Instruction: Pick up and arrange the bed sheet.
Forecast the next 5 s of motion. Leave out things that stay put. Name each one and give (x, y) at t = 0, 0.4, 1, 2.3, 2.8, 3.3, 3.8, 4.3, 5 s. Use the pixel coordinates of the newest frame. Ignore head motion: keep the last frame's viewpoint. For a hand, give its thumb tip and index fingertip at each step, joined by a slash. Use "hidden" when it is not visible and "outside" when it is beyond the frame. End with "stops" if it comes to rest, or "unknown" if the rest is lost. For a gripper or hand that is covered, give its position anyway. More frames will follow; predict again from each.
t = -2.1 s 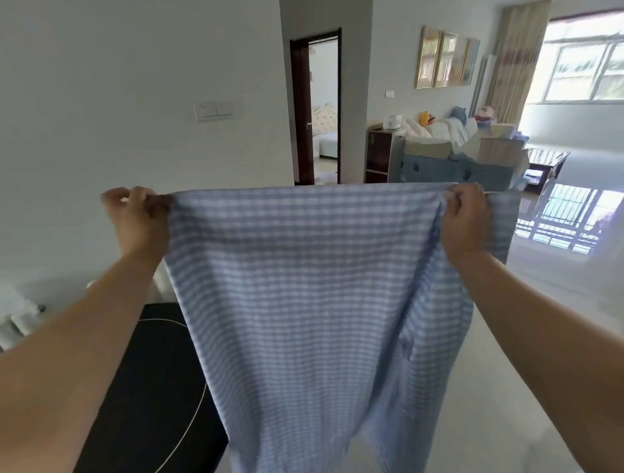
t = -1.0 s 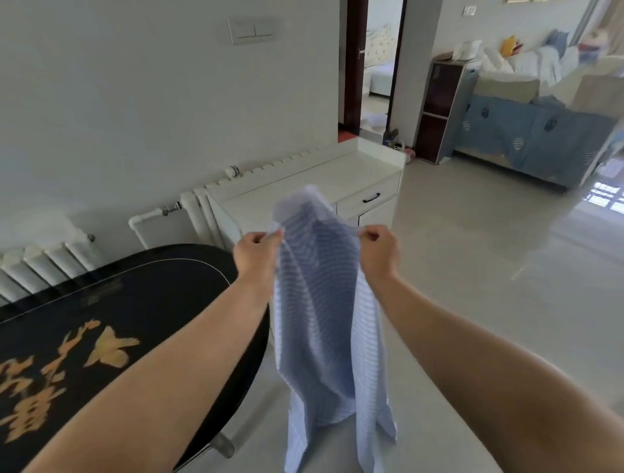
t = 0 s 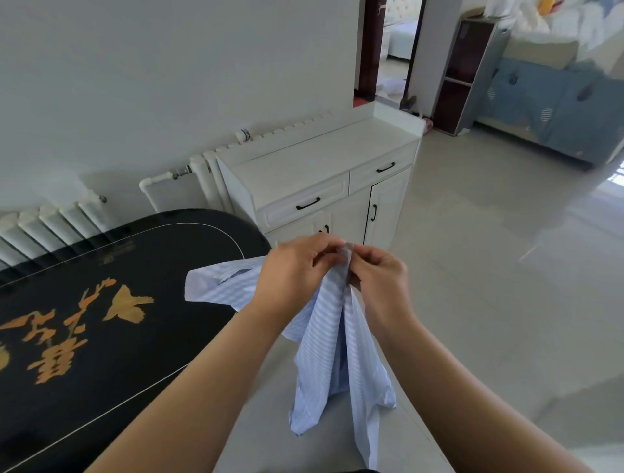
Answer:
blue checked bed sheet: (327, 336) (329, 335) (323, 334) (335, 317) (338, 311) (336, 318) (348, 319) (350, 319) (357, 323)
left hand: (339, 252)/(344, 244) (344, 250)/(342, 246) (344, 253)/(325, 254) (273, 300)/(269, 283) (280, 314)/(283, 300) (238, 323)/(254, 317) (237, 329)/(259, 324) (242, 330)/(265, 306) (231, 319)/(243, 307)
right hand: (338, 250)/(335, 251) (341, 253)/(337, 254) (342, 254)/(335, 256) (372, 214)/(372, 212) (374, 190)/(373, 189) (375, 201)/(374, 202) (393, 201)/(392, 199) (400, 200)/(399, 199) (418, 200)/(420, 201)

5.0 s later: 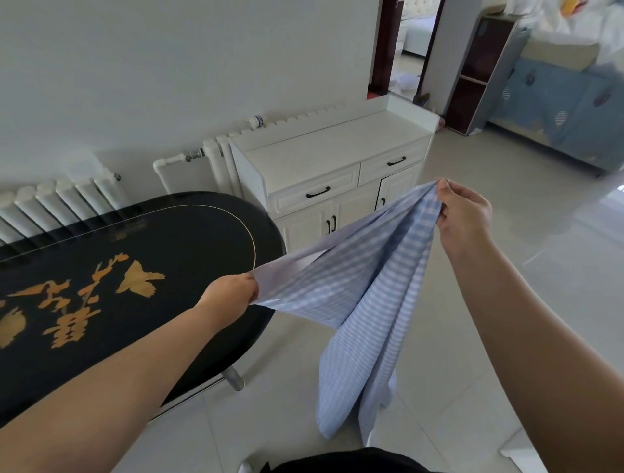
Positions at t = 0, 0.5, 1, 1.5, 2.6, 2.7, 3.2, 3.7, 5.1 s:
blue checked bed sheet: (366, 302) (371, 308) (379, 309) (389, 296) (388, 300) (384, 301) (384, 299) (369, 295) (380, 236)
left hand: (242, 294)/(254, 284) (260, 300)/(289, 279) (243, 274)/(257, 259) (261, 208)/(289, 209) (246, 268)/(270, 264) (259, 267)/(279, 262) (257, 274)/(271, 278) (277, 237)/(270, 226) (264, 147)/(249, 148)
right hand: (434, 185)/(435, 186) (436, 191)/(436, 192) (454, 190)/(453, 188) (521, 175)/(516, 182) (480, 172)/(479, 175) (471, 172)/(472, 173) (483, 170)/(482, 174) (496, 178)/(495, 178) (544, 111)/(532, 118)

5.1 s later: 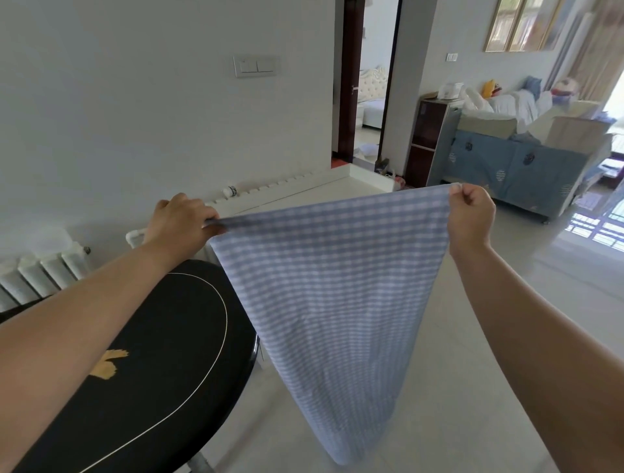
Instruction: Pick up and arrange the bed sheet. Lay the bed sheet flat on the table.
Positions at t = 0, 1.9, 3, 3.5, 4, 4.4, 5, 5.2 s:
blue checked bed sheet: (336, 297) (251, 313) (192, 307) (68, 330) (0, 397) outside (22, 449) (43, 440)
left hand: (226, 223)/(213, 224) (150, 275)/(141, 275) (163, 270)/(171, 261) outside outside outside outside outside
right hand: (454, 186)/(447, 191) (271, 311)/(271, 316) (187, 345)/(185, 351) outside outside outside/(17, 401) (64, 396)/(78, 387) (104, 354)/(113, 349)

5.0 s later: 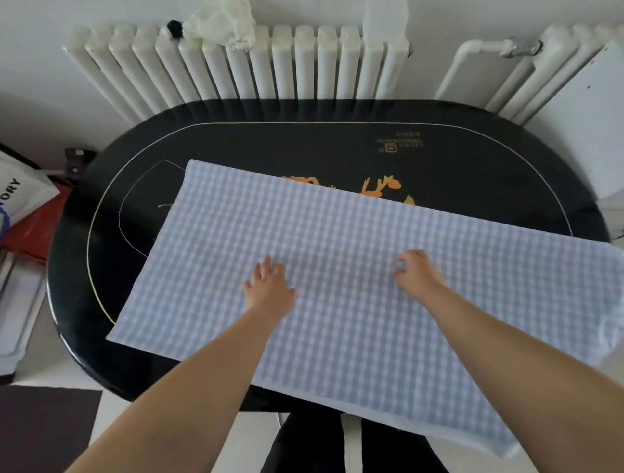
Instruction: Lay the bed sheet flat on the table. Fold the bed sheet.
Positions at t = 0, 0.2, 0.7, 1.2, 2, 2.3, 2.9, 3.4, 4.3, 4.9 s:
blue checked bed sheet: (361, 297) (375, 298) (378, 295) (368, 293) (332, 237) (377, 233) (401, 231) (397, 245) (411, 226) (403, 230)
left hand: (296, 289)/(281, 264) (328, 296)/(321, 266) (370, 221)/(378, 194) (309, 201)/(302, 204) (459, 288)/(458, 253) (524, 275)/(498, 243) (446, 222)/(442, 221) (418, 234)/(429, 233) (518, 184)/(484, 144) (451, 148)/(441, 161)
right hand: (396, 265)/(401, 257) (435, 237)/(437, 230) (484, 226)/(494, 228) (430, 201)/(438, 203) (528, 263)/(532, 275) (546, 245)/(544, 254) (583, 245)/(588, 249) (621, 283)/(615, 283) (516, 139)/(511, 132) (530, 138)/(515, 138)

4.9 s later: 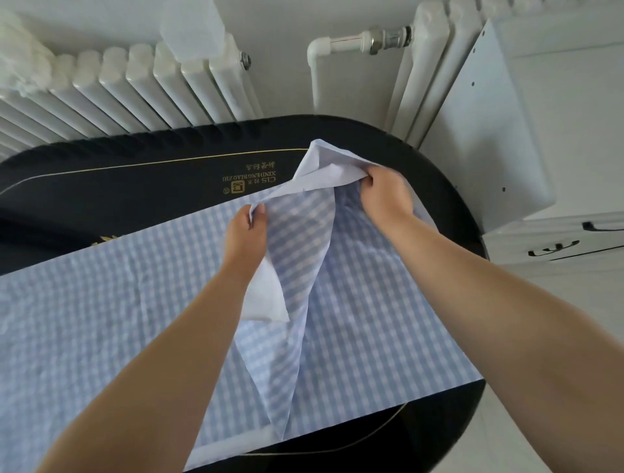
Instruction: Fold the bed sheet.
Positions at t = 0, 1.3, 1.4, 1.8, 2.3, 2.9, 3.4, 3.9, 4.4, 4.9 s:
blue checked bed sheet: (180, 327) (186, 330) (183, 330) (185, 329) (203, 326) (194, 337) (200, 344) (208, 334) (212, 335) (217, 336)
left hand: (260, 204)/(265, 213) (278, 238)/(254, 232) (276, 236)/(254, 231) (268, 229)/(253, 230) (268, 229)/(252, 230) (266, 270)/(249, 280) (439, 402)/(438, 382) (332, 300)/(317, 265) (345, 316)/(328, 270) (319, 316)/(302, 281)
right hand: (368, 177)/(360, 174) (402, 133)/(397, 162) (370, 151)/(380, 166) (380, 168)/(386, 155) (427, 162)/(430, 185) (467, 332)/(486, 305) (497, 288)/(454, 310) (455, 345)/(467, 347) (430, 254)/(445, 259) (443, 261)/(490, 260)

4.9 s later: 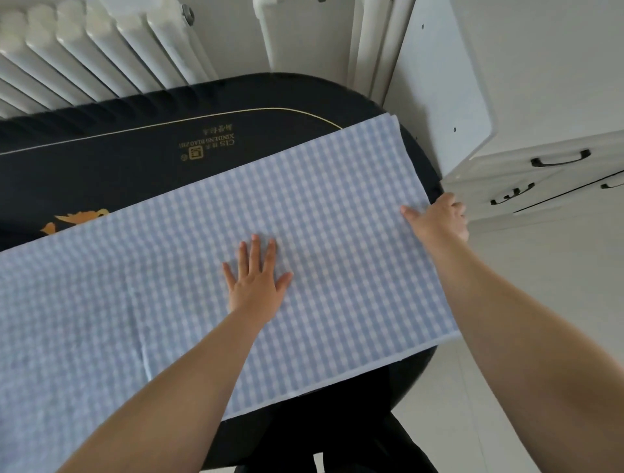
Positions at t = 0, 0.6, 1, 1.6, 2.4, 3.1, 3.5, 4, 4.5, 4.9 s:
blue checked bed sheet: (185, 297) (195, 305) (182, 318) (1, 412) (42, 366) (157, 327) (113, 331) (91, 359) (80, 354) (87, 351)
left hand: (288, 271)/(268, 239) (337, 348)/(346, 308) (345, 316)/(347, 307) (85, 315)/(101, 311) (98, 344)/(96, 339) (225, 297)/(224, 300) (21, 337)/outside outside outside outside
right hand: (403, 207)/(448, 202) (456, 296)/(470, 311) (466, 296)/(469, 300) (72, 465)/(96, 439) (254, 318)/(258, 334) (361, 278)/(393, 260) (235, 312)/(243, 283) (147, 390)/(157, 350) (153, 385)/(164, 347) (116, 426)/(98, 386)

